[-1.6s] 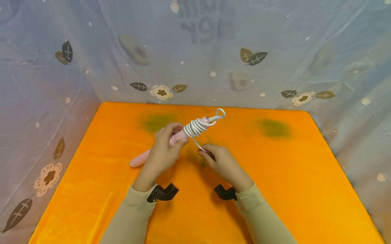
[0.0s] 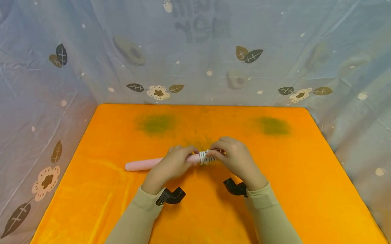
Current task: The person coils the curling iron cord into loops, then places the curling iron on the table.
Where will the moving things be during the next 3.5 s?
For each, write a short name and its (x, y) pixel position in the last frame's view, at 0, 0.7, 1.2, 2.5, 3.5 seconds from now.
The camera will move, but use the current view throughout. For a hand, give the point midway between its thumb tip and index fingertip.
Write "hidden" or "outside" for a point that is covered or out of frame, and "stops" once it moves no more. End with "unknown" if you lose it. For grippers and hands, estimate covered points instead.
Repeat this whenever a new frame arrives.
pink curling iron with white cord: (182, 160) (182, 157) (174, 145) (189, 176) (183, 150)
left hand: (199, 160) (198, 155) (188, 139) (204, 181) (195, 150)
right hand: (210, 154) (229, 142) (216, 152) (220, 162) unknown

